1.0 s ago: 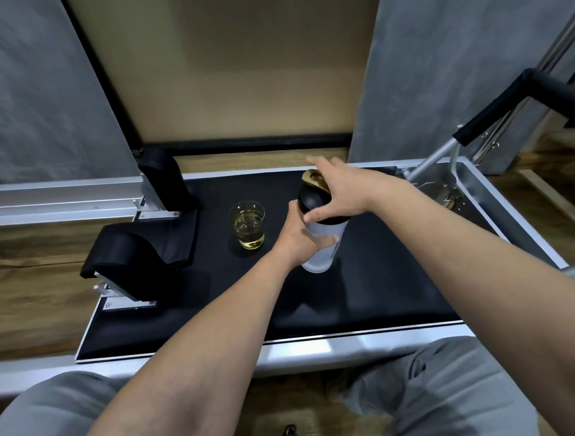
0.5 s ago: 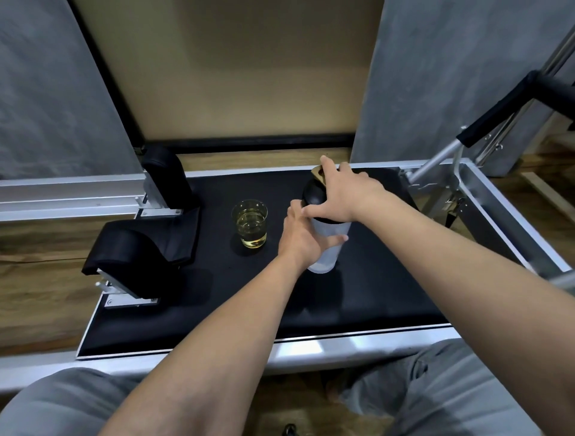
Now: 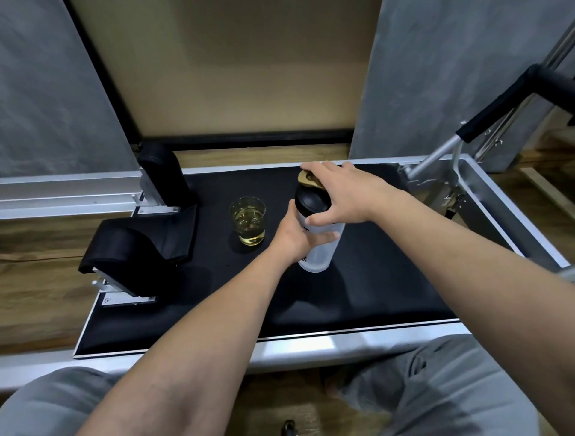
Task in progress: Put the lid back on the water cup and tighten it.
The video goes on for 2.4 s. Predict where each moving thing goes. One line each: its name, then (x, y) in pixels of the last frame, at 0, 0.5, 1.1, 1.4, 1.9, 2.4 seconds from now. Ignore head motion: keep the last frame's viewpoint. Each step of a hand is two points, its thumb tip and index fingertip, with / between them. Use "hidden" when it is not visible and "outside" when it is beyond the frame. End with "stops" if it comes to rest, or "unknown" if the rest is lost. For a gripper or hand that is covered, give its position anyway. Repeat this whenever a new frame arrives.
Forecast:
left hand: (336, 236)/(315, 204) (345, 242)/(313, 205) (343, 231)/(311, 219) (340, 231)/(310, 215) (328, 218)/(311, 215) (339, 234)/(317, 197)
right hand: (306, 222)/(304, 167) (311, 225)/(308, 184) (301, 213)/(311, 177) (295, 212)/(313, 181) (291, 208)/(314, 179) (305, 223)/(307, 174)

